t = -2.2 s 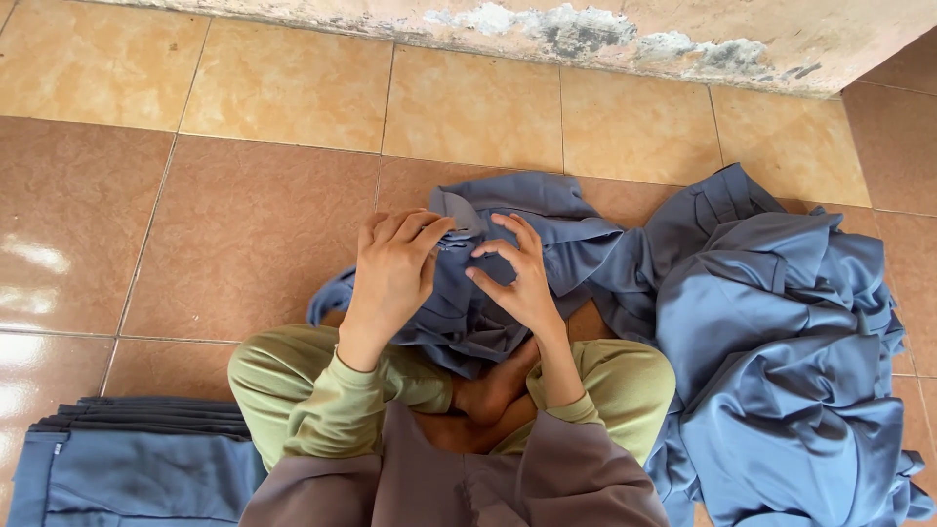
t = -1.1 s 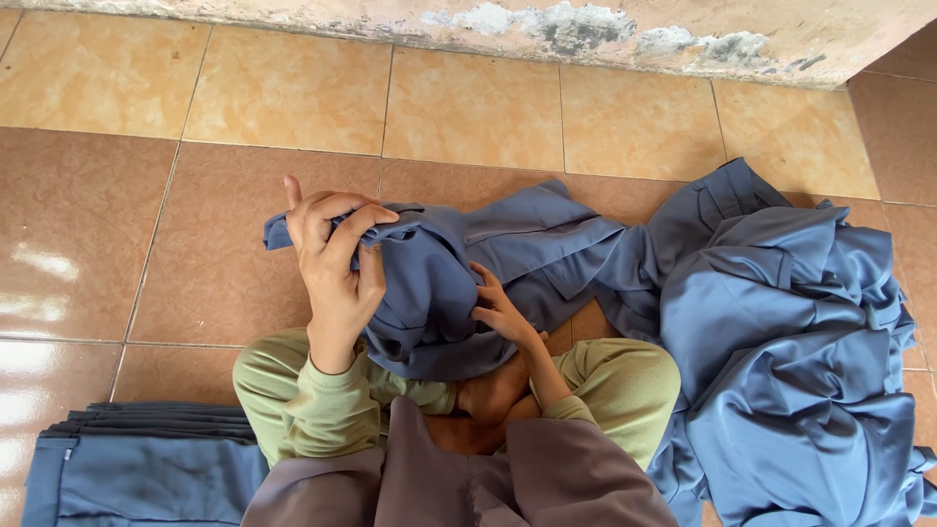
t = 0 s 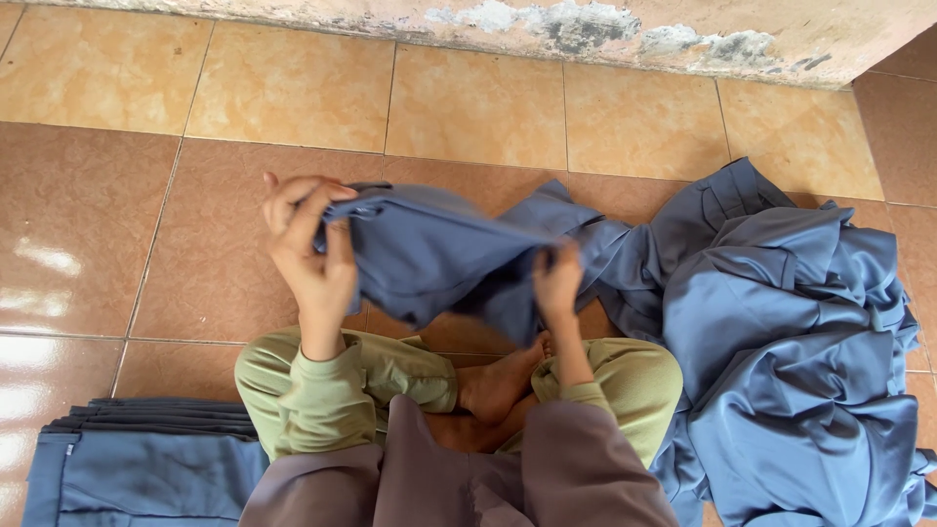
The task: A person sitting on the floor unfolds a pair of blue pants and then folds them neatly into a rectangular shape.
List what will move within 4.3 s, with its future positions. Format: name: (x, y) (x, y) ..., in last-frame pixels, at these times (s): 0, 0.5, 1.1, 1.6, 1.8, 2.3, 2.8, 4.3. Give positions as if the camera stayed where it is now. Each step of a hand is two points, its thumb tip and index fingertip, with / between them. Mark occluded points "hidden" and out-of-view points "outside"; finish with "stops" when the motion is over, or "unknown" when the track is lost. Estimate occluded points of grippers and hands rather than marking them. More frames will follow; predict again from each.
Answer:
blue pants: (454, 256) (515, 222) (510, 240) (450, 257) (428, 258) (388, 226) (395, 236) (443, 248)
left hand: (339, 196)/(355, 193) (328, 249)/(307, 229) (442, 276)/(442, 265) (439, 263)/(458, 265) (397, 248)/(412, 258) (324, 207)/(328, 221) (341, 201)/(347, 217) (322, 280)/(321, 269)
right hand: (543, 253)/(546, 246) (537, 275)/(542, 279) (524, 286)/(530, 286) (512, 296)/(521, 294) (527, 296)/(536, 292) (589, 284)/(593, 284) (513, 316)/(521, 280) (639, 280)/(641, 272)

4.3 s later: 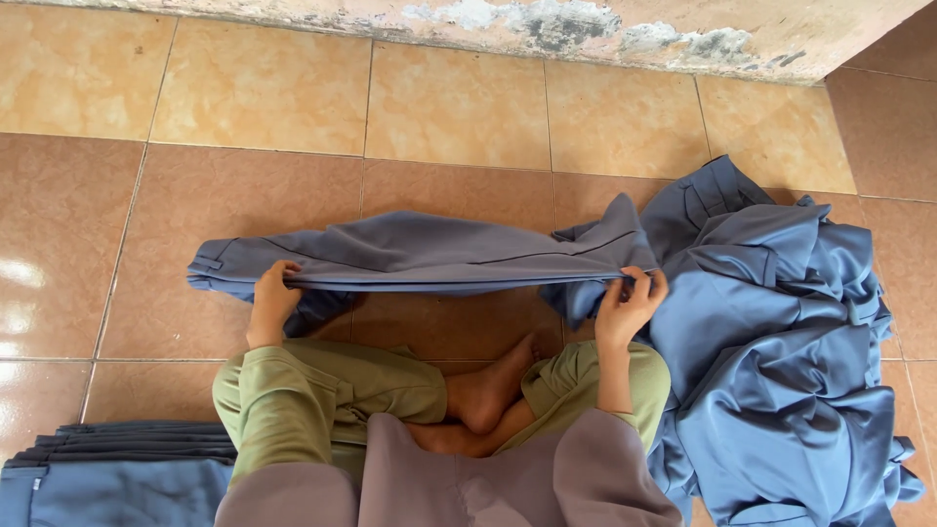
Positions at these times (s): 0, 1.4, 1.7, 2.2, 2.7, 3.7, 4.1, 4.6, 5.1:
blue pants: (425, 252) (411, 243) (414, 241) (375, 247) (349, 250) (304, 262) (313, 259) stops
left hand: (300, 286)/(299, 274) (379, 312)/(364, 266) (389, 306)/(379, 267) (334, 298)/(324, 267) (311, 299)/(300, 270) (337, 322)/(302, 270) (336, 323)/(312, 270) (340, 319)/(323, 296) (344, 313)/(343, 311)
right hand: (621, 282)/(622, 274) (551, 319)/(546, 292) (547, 308)/(552, 278) (544, 294)/(565, 271) (561, 306)/(580, 279) (546, 287)/(554, 280) (567, 290)/(567, 294) (560, 298)/(577, 305) (575, 282)/(580, 279)

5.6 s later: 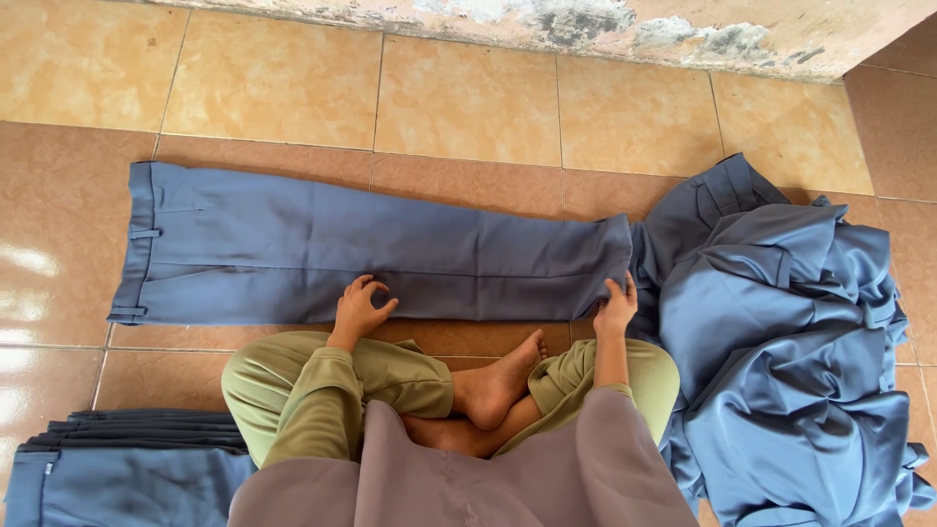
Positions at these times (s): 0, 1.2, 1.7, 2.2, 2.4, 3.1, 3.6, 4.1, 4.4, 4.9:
blue pants: (373, 255) (321, 251) (303, 249) (305, 249) (303, 248) (462, 245) (468, 247) (436, 246) (417, 245) (405, 242)
left hand: (395, 304)/(388, 294) (382, 284)/(383, 276) (327, 275)/(294, 265) (311, 279)/(305, 278) (315, 280)/(304, 279) (376, 277)/(356, 259) unknown
right hand: (606, 274)/(626, 264) (380, 320)/(376, 302) (464, 287)/(482, 277) (465, 289)/(478, 286) (465, 291)/(477, 282) (629, 266)/(634, 266) (607, 280)/(624, 282) (522, 256)/(525, 242) (428, 269)/(424, 247) (425, 299)/(426, 279)

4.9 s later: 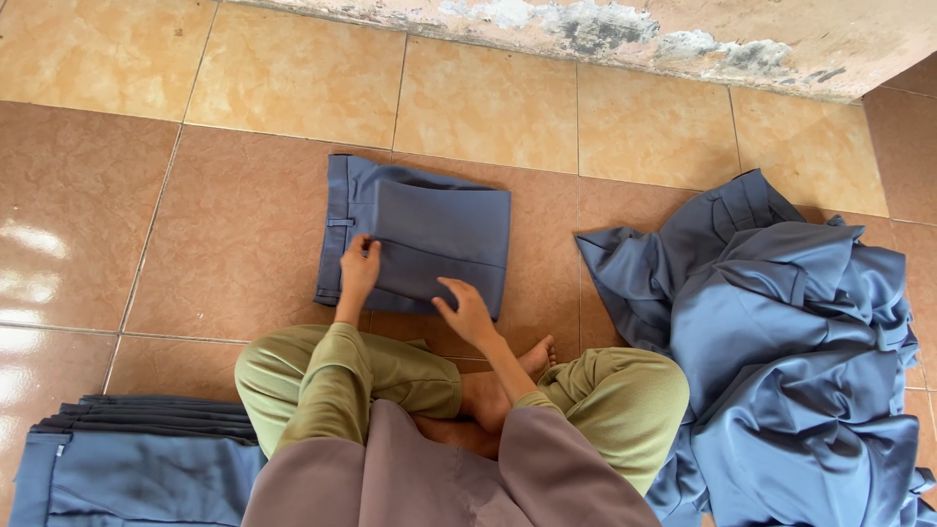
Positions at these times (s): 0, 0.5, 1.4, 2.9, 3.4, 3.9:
blue pants: (417, 242) (404, 241) (411, 233) (458, 241) (458, 251) (455, 250)
left hand: (376, 243)/(371, 239) (383, 279)/(349, 250) (348, 283)/(337, 251) (397, 294)/(381, 268) (409, 305)/(390, 290) (408, 278)/(391, 277)
right hand: (435, 299)/(437, 279) (466, 305)/(471, 278) (447, 329)/(447, 318) (461, 324)/(475, 309) (504, 292)/(524, 281) (493, 295)/(504, 289)

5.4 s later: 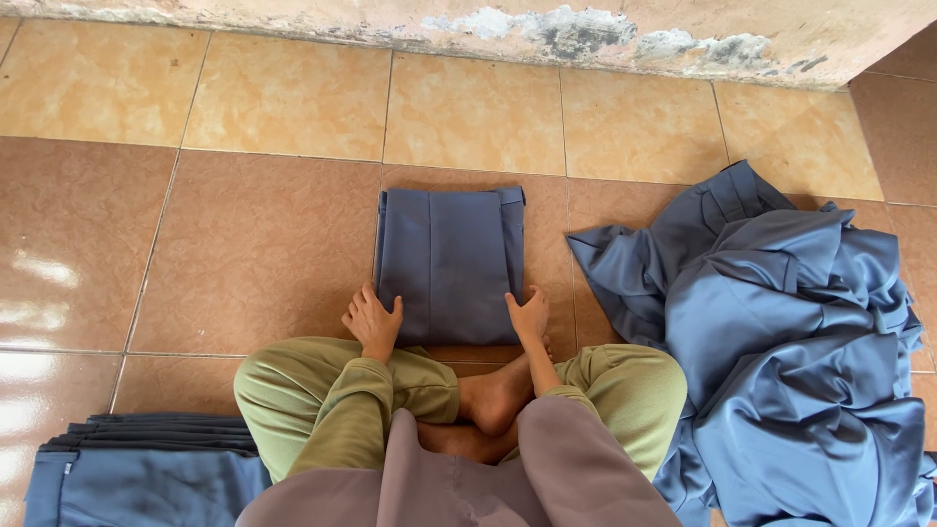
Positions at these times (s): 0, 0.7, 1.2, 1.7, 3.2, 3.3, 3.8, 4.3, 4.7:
blue pants: (449, 265) (528, 224) (499, 245) (489, 248) (442, 268) (445, 282) (447, 287) (450, 263) (379, 267)
left hand: (399, 298)/(373, 286) (520, 269)/(516, 258) (437, 284)/(429, 287) (447, 286)/(433, 291) (396, 303)/(369, 288) (401, 312)/(379, 294) (401, 260)/(388, 273) (373, 251)/(385, 246) (275, 301)/(293, 282)
right hand: (508, 292)/(529, 287) (516, 240)/(524, 222) (440, 322)/(444, 291) (517, 289)/(541, 273) (496, 307)/(511, 292) (490, 326)/(503, 304) (501, 278)/(508, 280) (533, 263)/(528, 253) (489, 255)/(479, 241)

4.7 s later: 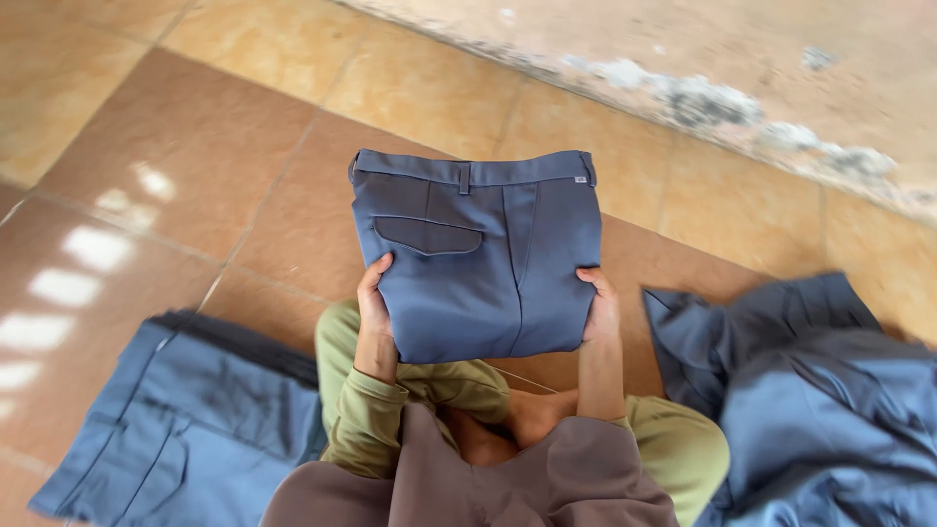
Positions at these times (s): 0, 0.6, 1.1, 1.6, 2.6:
blue pants: (477, 256) (192, 371) (140, 465) (146, 452) (129, 465)
left hand: (387, 258)/(400, 247) (76, 508)/(93, 467) outside (87, 526)/outside (160, 436)/(100, 447)
right hand: (583, 276)/(574, 260) (316, 290)/(297, 281) (209, 382)/(226, 376) (224, 389)/(240, 365) (174, 428)/(153, 389)

